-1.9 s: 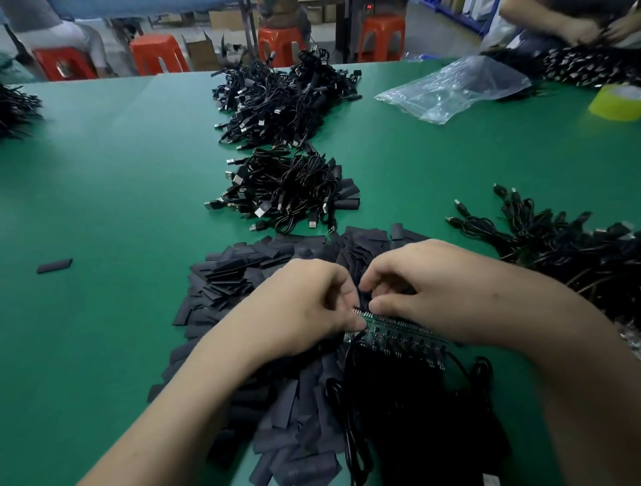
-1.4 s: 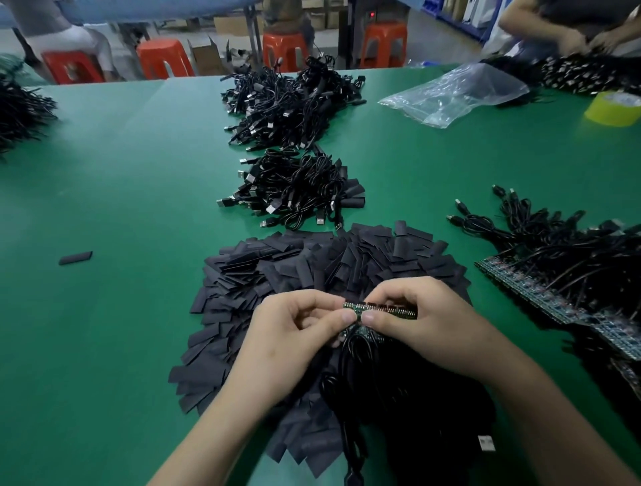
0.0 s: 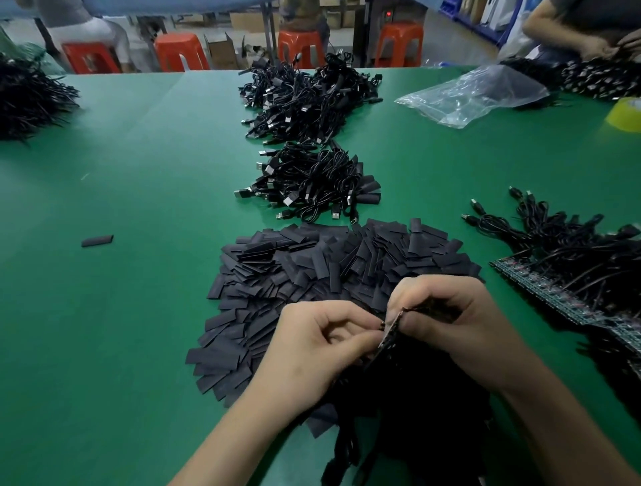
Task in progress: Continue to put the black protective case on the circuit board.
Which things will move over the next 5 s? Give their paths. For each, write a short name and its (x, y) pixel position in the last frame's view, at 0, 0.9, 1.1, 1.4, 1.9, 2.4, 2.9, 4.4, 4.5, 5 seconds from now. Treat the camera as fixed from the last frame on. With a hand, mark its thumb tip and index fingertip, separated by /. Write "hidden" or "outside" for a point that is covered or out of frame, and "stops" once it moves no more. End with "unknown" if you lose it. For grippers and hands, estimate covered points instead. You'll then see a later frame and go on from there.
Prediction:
green circuit board strip with black cables: (416, 323) hidden hidden hidden hidden (393, 295) stops
black USB cable with small circuit board: (386, 346) (409, 280) (465, 257) (440, 266) (451, 256) (402, 273) (379, 275) (371, 307) (372, 305) (372, 301)
left hand: (386, 338)/(386, 337) (333, 299)/(335, 287) (337, 332)/(332, 308) (335, 324)/(329, 316) (330, 321)/(329, 320) (376, 319)/(381, 297) (356, 302)/(372, 304) (336, 326)/(329, 312) (336, 325)/(329, 315) (306, 286)/(313, 292)
right hand: (393, 308)/(387, 314) (410, 270)/(391, 288) (475, 243)/(452, 250) (436, 263)/(423, 273) (451, 234)/(421, 246) (408, 233)/(390, 245) (382, 311)/(372, 296) (372, 288)/(378, 309) (374, 291)/(380, 311) (374, 289)/(374, 301)

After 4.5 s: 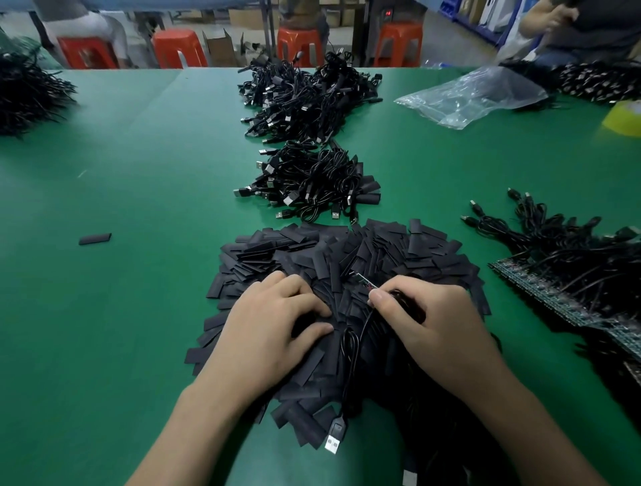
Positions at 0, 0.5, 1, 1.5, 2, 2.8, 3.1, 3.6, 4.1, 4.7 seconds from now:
black USB cable with small circuit board: (375, 306) (374, 302) (371, 302) (366, 302) (367, 310) (365, 324) (364, 327) (371, 303) (372, 304) (375, 299)
black protective sleeve: hidden (328, 295) (348, 311) (333, 295) (340, 301) (348, 314) (350, 322) (341, 301) stops
left hand: (337, 325)/(329, 315) (307, 286)/(314, 292) (359, 312)/(354, 292) (335, 297)/(333, 285) (338, 300)/(338, 290) (340, 313)/(343, 298) (346, 321)/(351, 305) (339, 307)/(337, 288) (348, 309)/(345, 290) (347, 306)/(345, 286)
right hand: (375, 291)/(381, 312) (375, 289)/(375, 301) (366, 305)/(369, 318) (376, 296)/(392, 327) (369, 308)/(395, 341) (367, 321)/(384, 347) (366, 317)/(387, 343) (373, 309)/(378, 298) (369, 308)/(368, 296) (381, 308)/(387, 290)

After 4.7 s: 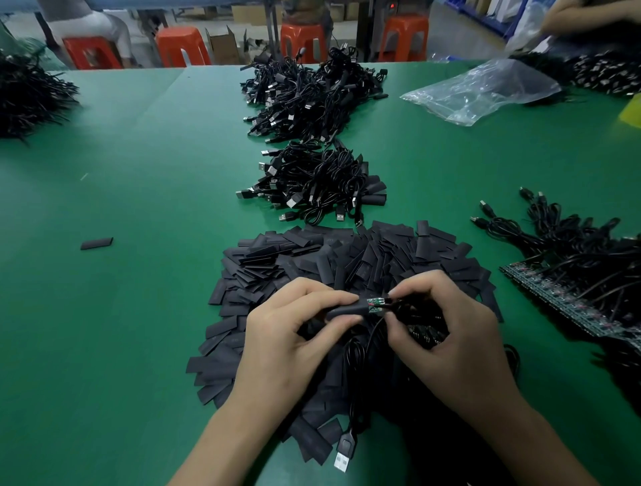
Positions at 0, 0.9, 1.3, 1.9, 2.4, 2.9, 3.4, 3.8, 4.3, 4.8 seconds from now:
black USB cable with small circuit board: (383, 309) (379, 319) (379, 320) (376, 323) (374, 322) (380, 319) (376, 323) (376, 318) (369, 320) (370, 319)
black protective sleeve: (347, 311) (349, 314) (351, 317) (349, 320) (350, 320) (357, 317) (359, 308) (358, 295) stops
left hand: (352, 315)/(350, 295) (357, 319)/(356, 301) (359, 321)/(359, 302) (360, 323)/(361, 305) (360, 322)/(362, 304) (359, 319)/(359, 300) (358, 316)/(355, 289) (336, 300)/(332, 286) (335, 300)/(331, 279) (359, 307)/(341, 277)
right hand: (388, 318)/(394, 300) (380, 320)/(381, 314) (380, 323)/(382, 321) (380, 324)/(382, 324) (374, 327)/(376, 316) (388, 310)/(390, 330) (378, 310)/(380, 332) (381, 308)/(375, 326) (372, 309)/(374, 331) (372, 307)/(370, 326)

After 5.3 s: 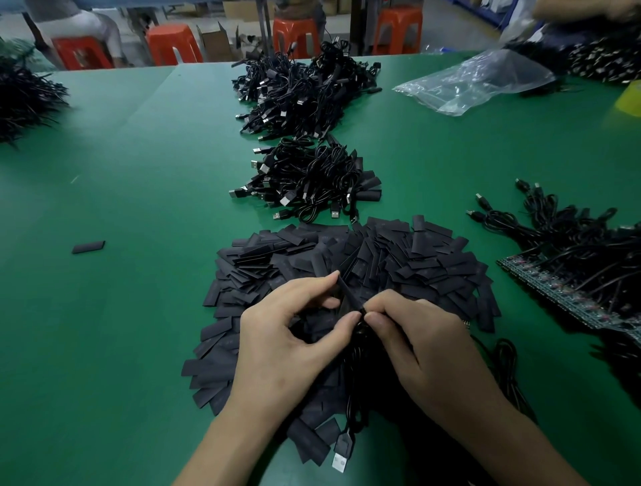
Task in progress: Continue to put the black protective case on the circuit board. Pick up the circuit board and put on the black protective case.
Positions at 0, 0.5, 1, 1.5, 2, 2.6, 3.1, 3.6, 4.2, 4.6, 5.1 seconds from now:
green circuit board strip with black cables: hidden hidden hidden hidden hidden (416, 321) (416, 321) (418, 317) (429, 316) (421, 326) (421, 330)
black USB cable with small circuit board: (361, 321) (356, 326) (358, 327) (359, 326) (368, 317) (396, 229) (330, 183) (330, 183) hidden hidden hidden
black protective sleeve: (349, 295) (346, 302) (347, 305) (348, 304) (350, 291) (411, 177) hidden hidden hidden hidden hidden
black USB cable with small circuit board: hidden hidden hidden hidden hidden (380, 335) (380, 335) (392, 347) (393, 339) (386, 339) (374, 319)
left hand: (353, 312)/(340, 270) (347, 316)/(343, 279) (337, 294)/(336, 281) (337, 300)/(335, 293) (346, 299)/(336, 258) (399, 266)/(397, 243) (366, 215)/(359, 213) (407, 326)/(388, 334) (402, 317)/(397, 313) (389, 323)/(391, 319) (381, 304)/(373, 305)
right hand: (372, 310)/(371, 326) (364, 316)/(370, 333) (366, 317)/(362, 327) (366, 320)/(356, 315) (381, 297)/(366, 298) (430, 268)/(432, 224) (411, 288)/(408, 283) (397, 306)/(406, 305) (400, 312)/(403, 313) (393, 317)/(399, 323) (388, 307)/(384, 298)

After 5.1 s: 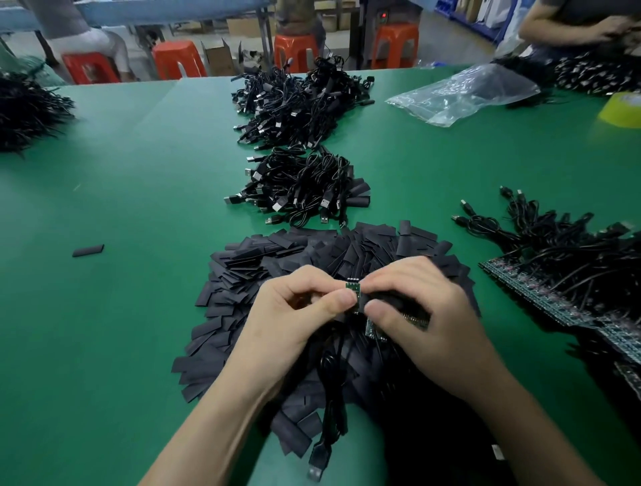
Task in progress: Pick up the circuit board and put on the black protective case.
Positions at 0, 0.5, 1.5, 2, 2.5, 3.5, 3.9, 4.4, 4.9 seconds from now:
green circuit board strip with black cables: (395, 325) (372, 331) stops
black USB cable with small circuit board: (349, 313) (441, 257) (365, 293) (364, 295) (370, 293) (368, 285) (364, 291) (358, 304) (359, 305)
left hand: (358, 300)/(351, 302) (338, 311)/(334, 292) (324, 307)/(327, 285) (329, 312)/(331, 295) (335, 310)/(318, 306) (328, 294)/(326, 282) (332, 300)/(331, 285) (331, 306)/(330, 288) (336, 311)/(333, 290)
right hand: (365, 303)/(364, 296) (442, 245)/(437, 278) (354, 306)/(363, 312) (355, 307)/(364, 313) (356, 304)/(361, 301) (380, 284)/(382, 312) (374, 290)/(379, 320) (367, 300)/(375, 330) (362, 303)/(373, 333)

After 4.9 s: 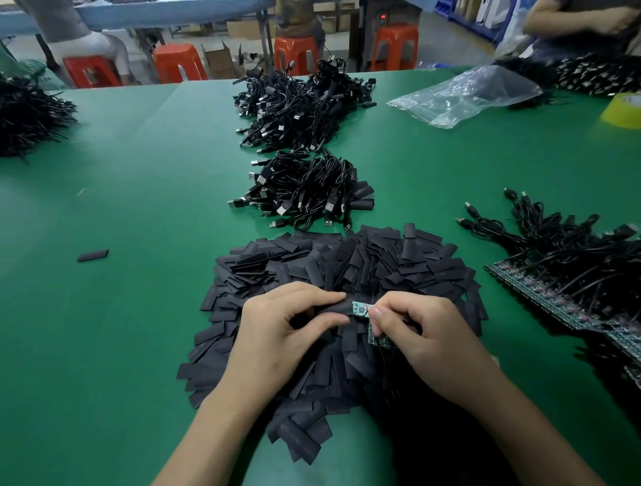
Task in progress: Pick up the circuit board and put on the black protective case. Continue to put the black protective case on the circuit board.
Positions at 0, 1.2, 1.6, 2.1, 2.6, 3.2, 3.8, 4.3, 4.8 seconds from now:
green circuit board strip with black cables: (381, 337) (381, 337) (381, 337) (381, 337) (381, 337) (381, 337) (381, 337) (381, 337) (405, 332)
black USB cable with small circuit board: (367, 311) (372, 316) (372, 317) (371, 314) (369, 309) (372, 304) (427, 281) (341, 171) (338, 188)
black protective sleeve: (339, 307) (352, 316) (353, 317) (354, 314) (352, 305) (351, 291) (438, 215) hidden hidden
left hand: (343, 315)/(340, 295) (352, 319)/(351, 304) (354, 321)/(353, 305) (354, 320)/(352, 302) (350, 311)/(348, 292) (348, 304)/(335, 265) (435, 330)/(419, 307) (342, 169)/(326, 192) (369, 261)/(358, 270)
right hand: (369, 308)/(380, 338) (371, 318)/(378, 327) (367, 319)/(375, 329) (370, 312)/(375, 329) (370, 311)/(371, 326) (369, 298)/(374, 320) (428, 267)/(424, 255) (439, 260)/(432, 240) (382, 312)/(389, 315)

